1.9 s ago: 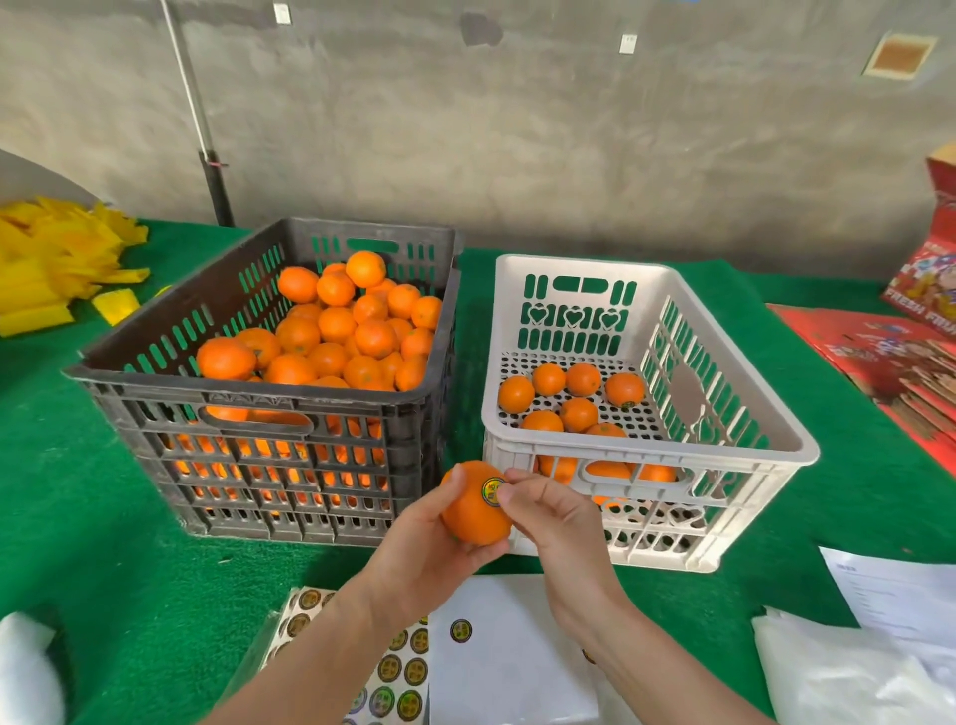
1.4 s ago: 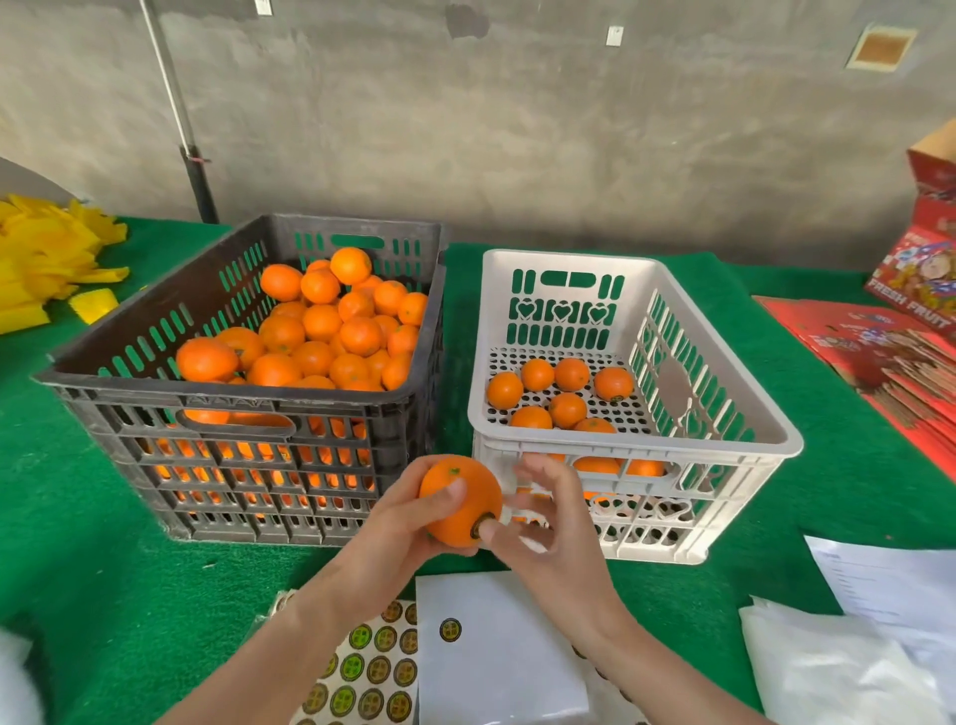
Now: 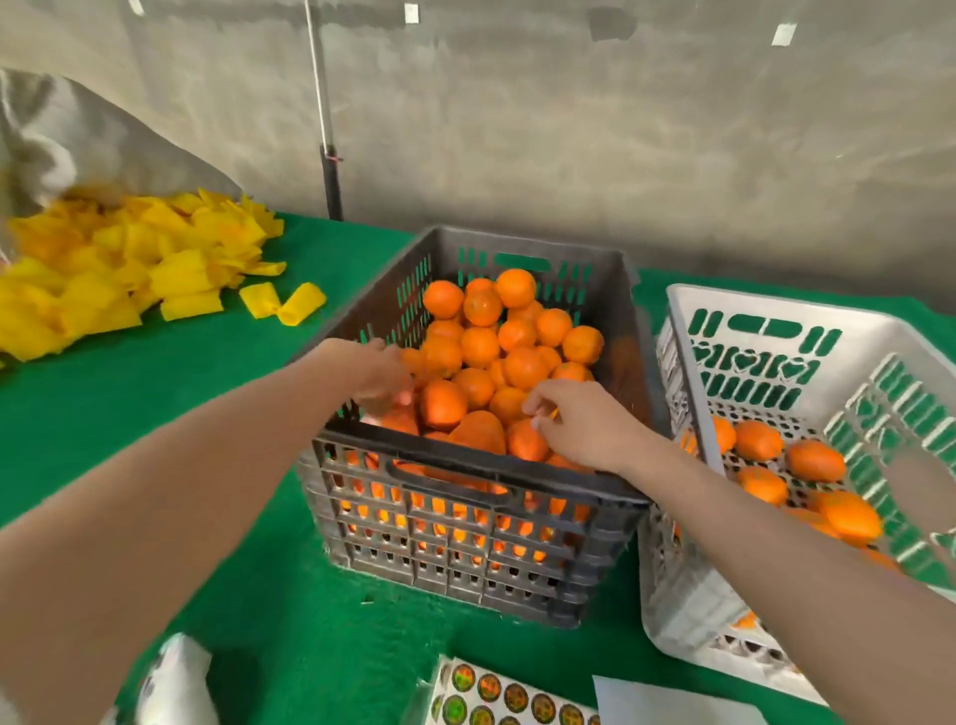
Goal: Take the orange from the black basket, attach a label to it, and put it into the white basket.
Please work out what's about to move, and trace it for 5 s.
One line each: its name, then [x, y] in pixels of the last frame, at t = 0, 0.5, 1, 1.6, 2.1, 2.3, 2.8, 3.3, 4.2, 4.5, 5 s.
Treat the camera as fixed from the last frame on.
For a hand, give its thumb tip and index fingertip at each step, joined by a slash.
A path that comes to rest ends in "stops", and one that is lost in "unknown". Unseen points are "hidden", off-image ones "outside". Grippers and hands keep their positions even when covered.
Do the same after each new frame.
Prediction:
orange: hidden hidden hidden [528, 456] [607, 391] [677, 445] [645, 637] [609, 698] [650, 701] [662, 703] [689, 674]
nearly empty white label backing sheet: [672, 709] [672, 709] [672, 709] [672, 709] [672, 709] [672, 709] [672, 709] [672, 709] outside outside outside
left hand: [396, 401]/[404, 365] [426, 446]/[438, 404] [444, 372]/[458, 360] [419, 389]/[422, 366] [493, 419]/[463, 438] [568, 365]/[585, 375] [711, 671]/[640, 610] [659, 710]/[606, 676] [698, 715]/[650, 670] outside/[662, 650] [705, 651]/[706, 648]
right hand: [532, 420]/[523, 411] [543, 380]/[539, 366] [519, 427]/[513, 413] [533, 473]/[504, 456] [628, 396]/[611, 346] [741, 439]/[663, 423] [701, 712]/[670, 606] [645, 693]/[619, 643] outside outside [744, 706]/outside

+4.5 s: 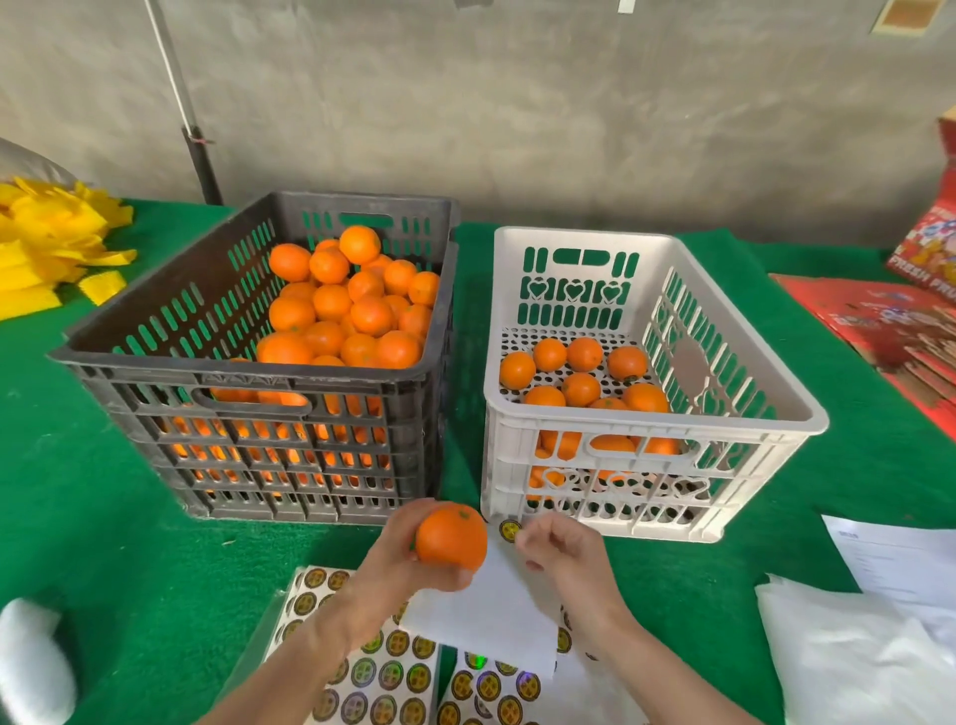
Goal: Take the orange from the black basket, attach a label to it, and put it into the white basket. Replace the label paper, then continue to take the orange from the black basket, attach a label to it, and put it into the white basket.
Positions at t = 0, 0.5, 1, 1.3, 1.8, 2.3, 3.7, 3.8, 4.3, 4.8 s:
orange: [451, 540] [467, 512] [491, 448] [559, 325] [582, 382] stops
nearly empty white label backing sheet: [490, 605] [490, 594] [490, 594] [490, 594] [490, 594] [480, 598] [858, 665] [871, 666] [848, 666] [863, 666]
partly used sheet of round labels: [553, 680] [553, 680] [553, 680] [553, 680] [553, 680] [553, 680] [553, 680] [553, 680] [553, 680] outside
round holographic label: [509, 529] [487, 519] [521, 470] hidden hidden hidden hidden hidden hidden hidden
left hand: [470, 583]/[459, 506] [459, 483]/[488, 494] [496, 402]/[513, 407] [408, 309]/[403, 307] [420, 319]/[408, 312] [439, 438]/[448, 418] [610, 598]/[616, 573] [562, 589]/[569, 565] [529, 595]/[550, 570] [528, 657]/[521, 581]
right hand: [519, 543]/[516, 552] [491, 517]/[492, 529] [449, 496]/[485, 400] [545, 345]/[556, 300] [554, 308]/[549, 292] [493, 577]/[514, 514] [928, 656]/[938, 616] [950, 658]/[949, 641] outside/[829, 680] [609, 673]/[640, 613]

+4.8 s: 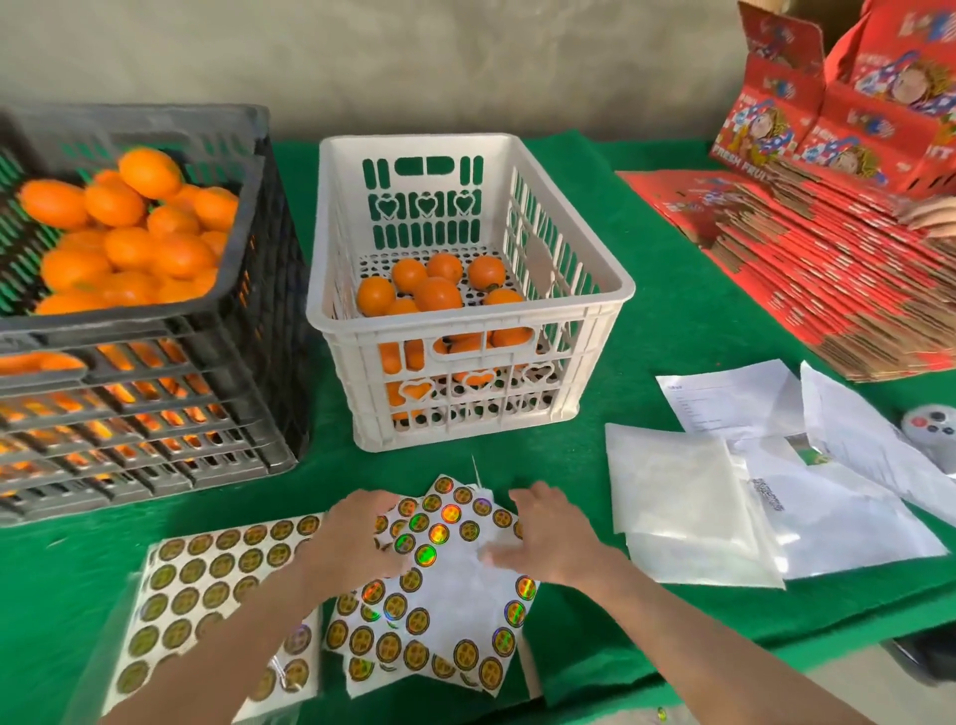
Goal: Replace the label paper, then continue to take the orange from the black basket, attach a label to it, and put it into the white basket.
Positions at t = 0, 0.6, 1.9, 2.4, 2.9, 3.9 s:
orange: hidden hidden hidden hidden [210, 246] [292, 298]
partly used sheet of round labels: [448, 583] [404, 545] [386, 519] stops
round holographic label: hidden hidden hidden [130, 152] [179, 98] [290, 237]
left hand: [408, 556]/[398, 494] [376, 499]/[391, 495] [173, 342]/[172, 312] unknown
right hand: [482, 547]/[510, 492] [424, 478]/[409, 459] [160, 243]/[144, 237] [179, 232]/[124, 140] [183, 201]/[183, 97] [303, 246]/[281, 256]

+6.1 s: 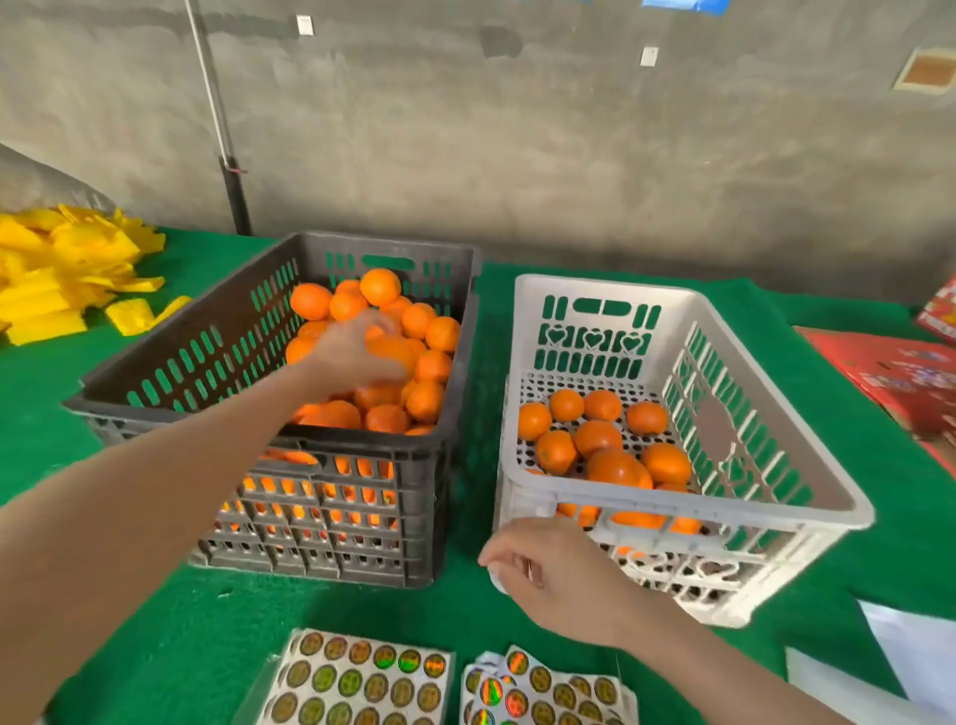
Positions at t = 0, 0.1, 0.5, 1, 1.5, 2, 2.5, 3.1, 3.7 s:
orange: hidden [382, 318] [460, 530] [453, 609] [492, 608] [486, 600] [491, 608] [490, 584] [496, 557]
partly used sheet of round labels: [550, 706] [550, 706] outside outside outside outside outside outside outside
round holographic label: hidden hidden hidden hidden hidden hidden [534, 665] [554, 582] [520, 569]
right hand: [487, 555]/[476, 561] [517, 600]/[514, 612] [517, 679]/[533, 667] [554, 689]/[556, 664] [537, 625]/[539, 614] [532, 664]/[520, 645] [536, 657]/[545, 670] [551, 580]/[547, 585] [515, 561]/[526, 571]

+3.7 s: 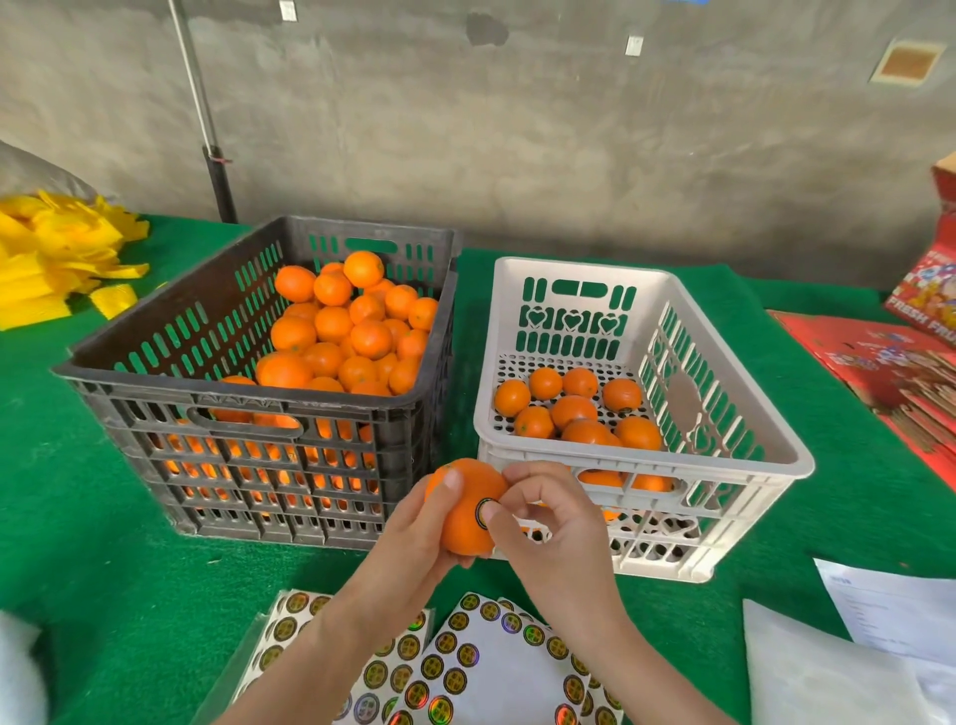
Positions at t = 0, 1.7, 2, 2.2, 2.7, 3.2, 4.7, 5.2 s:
orange: [468, 507] [586, 434] stops
orange: hidden hidden [352, 308] [379, 308] [428, 571] [446, 574] [468, 536] [474, 535]
partly used sheet of round labels: [500, 680] [500, 680] [500, 680] [497, 672] [494, 685] [477, 685] [488, 663] [488, 663]
round holographic label: hidden hidden hidden hidden hidden [483, 620] [492, 545] [495, 545]
right hand: [481, 505]/[490, 511] [426, 363]/[399, 359] [443, 491]/[430, 487] [483, 601]/[498, 588] [480, 585]/[484, 594] [482, 618]/[475, 597] [491, 538]/[488, 551] [484, 538]/[502, 522]

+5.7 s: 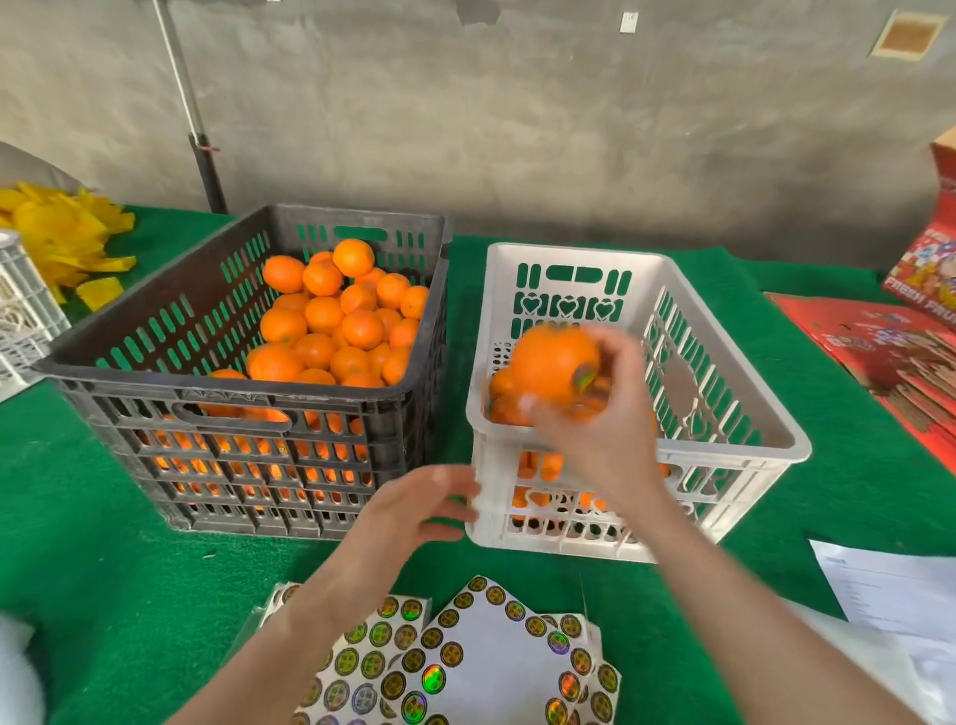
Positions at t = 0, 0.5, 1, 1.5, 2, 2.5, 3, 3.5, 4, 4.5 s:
orange: [554, 365] hidden hidden hidden hidden [561, 418] [498, 443] [505, 449] [500, 451] [511, 443]
round holographic label: [584, 377] [606, 378] [621, 380] [630, 375] [642, 368] [660, 359] [563, 376] [545, 387] [529, 422] [517, 434]
left hand: [455, 467]/[483, 473] [452, 613]/[424, 625] [461, 625]/[443, 587] [463, 565]/[458, 533] [470, 507]/[472, 505] [576, 466]/[536, 408] [525, 453]/[514, 406] [528, 457]/[528, 410] [506, 441]/[513, 417] [497, 420]/[535, 418]
right hand: [512, 401]/[569, 327] [615, 427]/[614, 411] [625, 367]/[618, 360] unknown

